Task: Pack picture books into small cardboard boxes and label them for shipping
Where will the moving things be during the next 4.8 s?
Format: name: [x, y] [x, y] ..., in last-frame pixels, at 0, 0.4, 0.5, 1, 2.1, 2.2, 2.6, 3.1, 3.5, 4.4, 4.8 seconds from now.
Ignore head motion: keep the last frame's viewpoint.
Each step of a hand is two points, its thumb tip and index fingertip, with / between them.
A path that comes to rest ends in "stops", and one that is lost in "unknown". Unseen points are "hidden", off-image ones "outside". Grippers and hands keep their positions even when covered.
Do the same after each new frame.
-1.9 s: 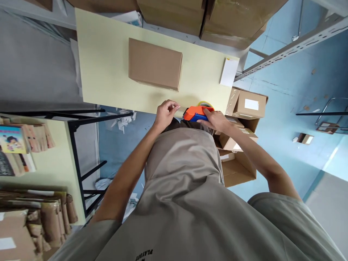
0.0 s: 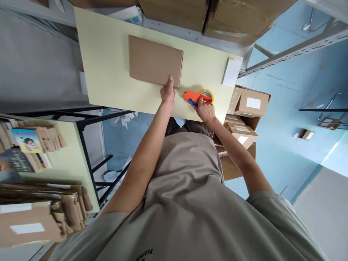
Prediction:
small brown cardboard box: [156, 62] [156, 65] [156, 66] [158, 68] [161, 65] [164, 63] [165, 66] [165, 69] [166, 73] [160, 56] [160, 56]
orange and blue tape dispenser: [198, 98] [185, 104] [185, 103] [207, 108] [173, 93] [175, 96] [210, 98] [191, 90] [202, 96] [206, 63] hidden
left hand: [171, 75]/[174, 81] [161, 80]/[161, 86] [162, 81]/[161, 85] [163, 84]/[162, 87] [180, 64]/[157, 48] [183, 74]/[167, 48] [180, 76]/[168, 51] [177, 91]/[176, 69] [174, 99]/[178, 93] [185, 73]/[193, 67] unknown
right hand: [192, 105]/[197, 98] [182, 112]/[186, 106] [181, 112]/[185, 107] [201, 115]/[204, 112] [174, 99]/[168, 99] [169, 101]/[163, 101] [201, 104]/[204, 100] [184, 96]/[184, 93] [194, 102]/[195, 98] [197, 66]/[205, 71] outside

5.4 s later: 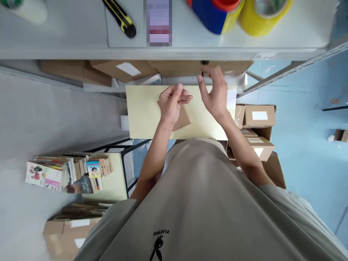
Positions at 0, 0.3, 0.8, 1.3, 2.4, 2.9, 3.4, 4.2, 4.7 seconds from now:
small brown cardboard box: [178, 116] [178, 116] [178, 113] [195, 116] [196, 117] [196, 117] [198, 113] [200, 108] [200, 108]
left hand: [181, 81]/[183, 88] [178, 95]/[177, 102] [180, 90]/[175, 97] [185, 115]/[183, 114] [186, 115]/[183, 115] [185, 113]/[182, 117] [186, 122]/[183, 117] [192, 106]/[189, 110] [208, 109]/[202, 122]
right hand: [201, 73]/[197, 68] [195, 116]/[193, 121] [203, 119]/[192, 120] [223, 113]/[212, 115] [207, 112]/[210, 113] [207, 116]/[203, 116] unknown

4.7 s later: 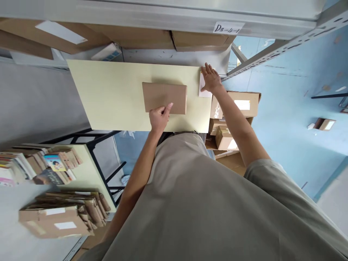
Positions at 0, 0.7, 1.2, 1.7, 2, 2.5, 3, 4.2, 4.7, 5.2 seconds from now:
white shipping label: [206, 83] [207, 85] [209, 103] [199, 133] [201, 125] [180, 124] [130, 125] [104, 118] [102, 126] [104, 128]
left hand: [171, 101]/[166, 117] [193, 101]/[193, 107] [199, 105]/[202, 97] [209, 106]/[207, 109] [185, 120]/[186, 122] [165, 126]/[163, 126] [129, 129]/[131, 129] unknown
right hand: [195, 81]/[200, 71] [208, 94]/[203, 91] [209, 114]/[204, 115] [202, 131]/[200, 132] [211, 118]/[215, 118] [191, 113]/[196, 114] [125, 130]/[133, 129] [112, 127]/[122, 129] [104, 133]/[118, 134] [102, 133]/[121, 133]

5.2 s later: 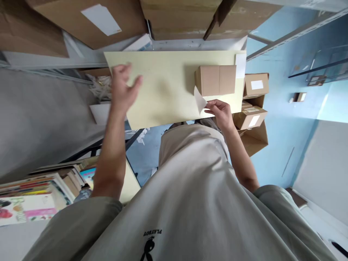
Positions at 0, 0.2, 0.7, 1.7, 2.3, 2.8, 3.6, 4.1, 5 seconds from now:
white shipping label: [200, 101] [203, 95] [222, 86] [228, 85] [222, 81] [215, 81] [212, 82] stops
left hand: [158, 87]/[148, 73] [203, 109]/[194, 93] [219, 99]/[212, 92] [219, 83]/[215, 90] [215, 81]/[208, 86] [206, 80]/[203, 84] [200, 82]/[200, 84] stops
right hand: [206, 102]/[207, 106] [211, 97]/[209, 102] [224, 89]/[217, 93] [239, 83]/[237, 88] [231, 78]/[231, 83] [223, 77]/[223, 82] [222, 78]/[221, 82] [221, 79]/[219, 83] [220, 71]/[221, 76]

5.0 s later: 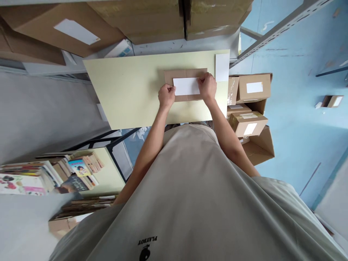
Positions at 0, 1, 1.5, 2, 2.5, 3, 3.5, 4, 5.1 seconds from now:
small brown cardboard box: [186, 85] [186, 85] [186, 85] [186, 85] [186, 85] [186, 85] [186, 85] [185, 86] [194, 119]
left hand: [174, 87]/[173, 89] [174, 87]/[174, 89] [174, 87]/[174, 89] [174, 87]/[174, 89] [174, 87]/[175, 89] [175, 92]/[172, 90] [173, 96]/[172, 90] [170, 105]/[168, 101] [183, 121]/[177, 118]
right hand: [195, 75]/[198, 80] [185, 83]/[188, 88] [187, 85]/[189, 88] [182, 73]/[185, 79] [179, 78]/[182, 79] [177, 78]/[182, 81] [192, 86]/[194, 89] [204, 101]/[202, 95] [216, 125]/[212, 120]

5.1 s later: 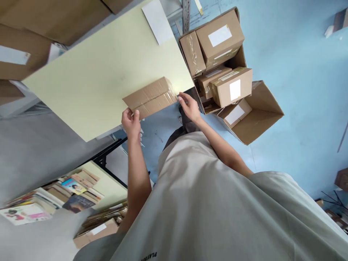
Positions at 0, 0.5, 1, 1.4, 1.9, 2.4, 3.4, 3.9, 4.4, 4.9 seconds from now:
small brown cardboard box: [150, 99] [160, 84] [159, 85] [159, 85] [159, 85] [159, 85] [216, 93] [207, 86] [204, 81] hidden
flat taped cardboard parcel with label: [212, 76] [212, 76] [212, 76] [213, 73] [221, 67] [222, 66] [222, 66] [222, 66] [222, 66] hidden
left hand: [139, 105]/[133, 105] [148, 93]/[137, 90] [211, 92]/[210, 86] [204, 90]/[201, 81] [212, 89]/[209, 81] [164, 118]/[164, 116] [219, 92]/[219, 79] [206, 79]/[201, 69] [189, 79]/[188, 72] [101, 141]/[111, 127]
right hand: [175, 95]/[175, 93] [206, 90]/[204, 91] [207, 94]/[207, 94] [203, 98]/[204, 94] [211, 97]/[208, 96] [196, 79]/[194, 81] [223, 107]/[221, 114] [217, 105]/[218, 109] [216, 86]/[215, 90] [132, 113]/[140, 107]

